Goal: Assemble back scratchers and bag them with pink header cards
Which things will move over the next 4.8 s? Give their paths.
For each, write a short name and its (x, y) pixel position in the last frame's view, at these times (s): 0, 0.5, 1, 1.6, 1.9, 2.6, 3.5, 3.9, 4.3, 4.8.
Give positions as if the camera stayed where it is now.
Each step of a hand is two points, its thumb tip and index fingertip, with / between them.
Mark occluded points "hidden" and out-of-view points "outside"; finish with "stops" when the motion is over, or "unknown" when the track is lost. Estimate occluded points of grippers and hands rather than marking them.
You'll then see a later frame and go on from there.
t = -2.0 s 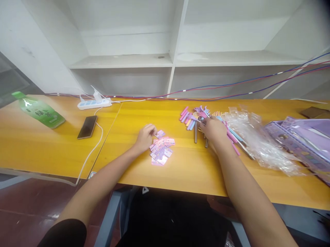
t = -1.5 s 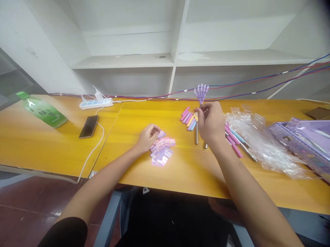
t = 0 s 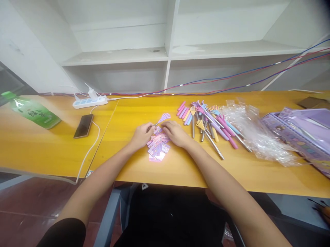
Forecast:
purple-claw telescopic back scratcher: (159, 122) (148, 123) (148, 123) (150, 124) (150, 125) (150, 125) (136, 118) (133, 117) stops
purple handle sleeve: (185, 114) (185, 114) hidden hidden hidden (182, 116) (166, 122) (164, 124) (164, 122) (160, 124)
left hand: (155, 127)/(155, 131) (150, 121)/(152, 123) (150, 120)/(152, 123) (152, 121)/(154, 124) (152, 121)/(154, 124) (152, 121)/(154, 124) (131, 110)/(134, 116) (128, 110)/(130, 116) (131, 110)/(130, 114) (135, 110)/(131, 114)
right hand: (164, 128)/(160, 127) (173, 124)/(168, 124) (178, 122)/(177, 117) (185, 119)/(188, 115) (177, 120)/(179, 118) (178, 121)/(185, 116) (176, 117)/(181, 128) (173, 118)/(179, 129) (173, 119)/(178, 130) (169, 123)/(173, 133)

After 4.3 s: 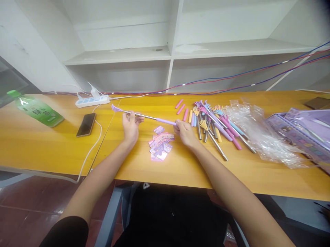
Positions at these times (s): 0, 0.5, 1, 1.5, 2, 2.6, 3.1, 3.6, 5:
purple-claw telescopic back scratcher: (136, 115) (136, 113) (138, 108) (172, 122) (168, 126) (164, 129) (163, 129) (180, 135) (168, 131)
purple handle sleeve: (166, 121) (163, 124) (158, 128) (151, 127) (151, 128) (151, 130) (143, 128) (103, 133) (144, 130)
left hand: (133, 109)/(132, 113) (137, 109)/(133, 113) (156, 120)/(156, 123) (157, 125)/(156, 126) (147, 120)/(150, 126) (158, 130)/(155, 129) (157, 131)/(155, 132) (119, 128)/(113, 133) (157, 132)/(157, 135)
right hand: (176, 118)/(180, 130) (172, 123)/(175, 133) (163, 128)/(164, 138) (192, 109)/(191, 114) (183, 119)/(182, 126) (170, 127)/(172, 131) (167, 130)/(171, 132) (246, 131)/(256, 135) (174, 132)/(175, 135)

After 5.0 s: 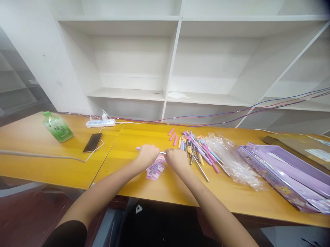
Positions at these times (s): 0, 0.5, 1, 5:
purple-claw telescopic back scratcher: (163, 152) (172, 158) (174, 149) (174, 150)
purple handle sleeve: (144, 150) (109, 148) (113, 140) (140, 146)
left hand: (154, 153)/(154, 156) (122, 146)/(115, 149) (121, 140)/(119, 142) (145, 149)/(147, 145)
right hand: (167, 154)/(168, 157) (226, 165)/(228, 168) (227, 158)/(229, 162) unknown

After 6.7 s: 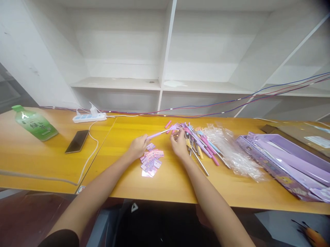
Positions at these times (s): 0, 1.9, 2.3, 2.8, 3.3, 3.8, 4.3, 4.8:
purple-claw telescopic back scratcher: (166, 131) (165, 133) (148, 126) (162, 133) (165, 138) (168, 139) (155, 142) (157, 141)
purple handle sleeve: (152, 137) (156, 142) (146, 138) (157, 145) (159, 149) (170, 155) hidden hidden
long clear plastic bag: hidden hidden (179, 112) (158, 124) (166, 126) (139, 117) (124, 115) (130, 122)
left hand: (150, 138)/(148, 143) (154, 148)/(154, 148) (154, 142)/(155, 144) (164, 153)/(160, 154) (157, 144)/(161, 148) (146, 134)/(151, 135) (140, 130)/(143, 132) (143, 131)/(145, 133)

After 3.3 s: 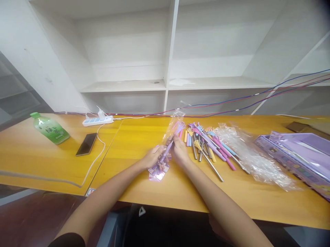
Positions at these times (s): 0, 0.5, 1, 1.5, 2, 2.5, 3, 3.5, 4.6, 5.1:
purple-claw telescopic back scratcher: (173, 139) (175, 141) (162, 144) (164, 142) (166, 140) (166, 142) (160, 141) (153, 137) (150, 129) (166, 128)
purple handle sleeve: (167, 151) (178, 157) hidden hidden hidden hidden hidden (163, 145) (156, 140) (163, 139)
long clear plastic bag: (173, 127) (145, 118) (130, 117) (136, 124) (130, 119) (139, 124) (134, 122) (140, 125) (147, 125) (166, 124)
left hand: (164, 146)/(169, 150) (152, 136)/(157, 137) (146, 131)/(149, 134) (148, 132)/(152, 135) (148, 132)/(153, 134) (156, 136)/(160, 139) (156, 138)/(154, 136) (160, 144)/(156, 139) (164, 152)/(162, 140) (166, 152)/(165, 142)
right hand: (176, 133)/(170, 140) (175, 136)/(169, 144) (162, 144)/(161, 148) (165, 142)/(162, 145) (166, 140)/(166, 143) (164, 141)/(169, 140) (161, 144)/(166, 140) (162, 144)/(164, 145) (161, 149)/(160, 151) (161, 148)/(160, 144)

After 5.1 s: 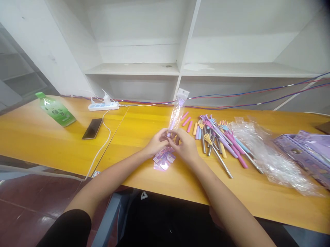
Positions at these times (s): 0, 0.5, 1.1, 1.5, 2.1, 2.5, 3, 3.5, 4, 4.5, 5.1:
purple-claw telescopic back scratcher: (176, 117) (169, 114) (157, 117) (155, 115) (162, 114) (162, 116) (162, 115) (164, 114) (167, 113) stops
purple handle sleeve: (172, 129) (168, 128) (163, 127) (161, 127) (165, 126) (165, 128) (165, 128) (167, 128) stops
long clear plastic bag: (177, 113) (169, 110) (155, 115) (154, 112) (161, 108) (160, 110) (161, 109) (163, 108) (167, 106) (165, 107) (168, 107)
left hand: (174, 142)/(173, 132) (168, 131)/(168, 133) (168, 131)/(164, 129) (164, 126)/(161, 126) (169, 132)/(168, 128) (168, 131)/(167, 129) (167, 130)/(167, 129) (170, 133)/(169, 130) (173, 138)/(173, 129) (171, 137)/(170, 127) (171, 137)/(172, 127)
right hand: (169, 138)/(168, 134) (170, 139)/(166, 135) (170, 141)/(167, 135) (177, 139)/(171, 132) (170, 137)/(169, 136) (169, 138)/(170, 133) (169, 138)/(170, 138) (169, 137)/(171, 138) (167, 138)/(173, 129) (170, 134)/(174, 139) (170, 136)/(174, 137)

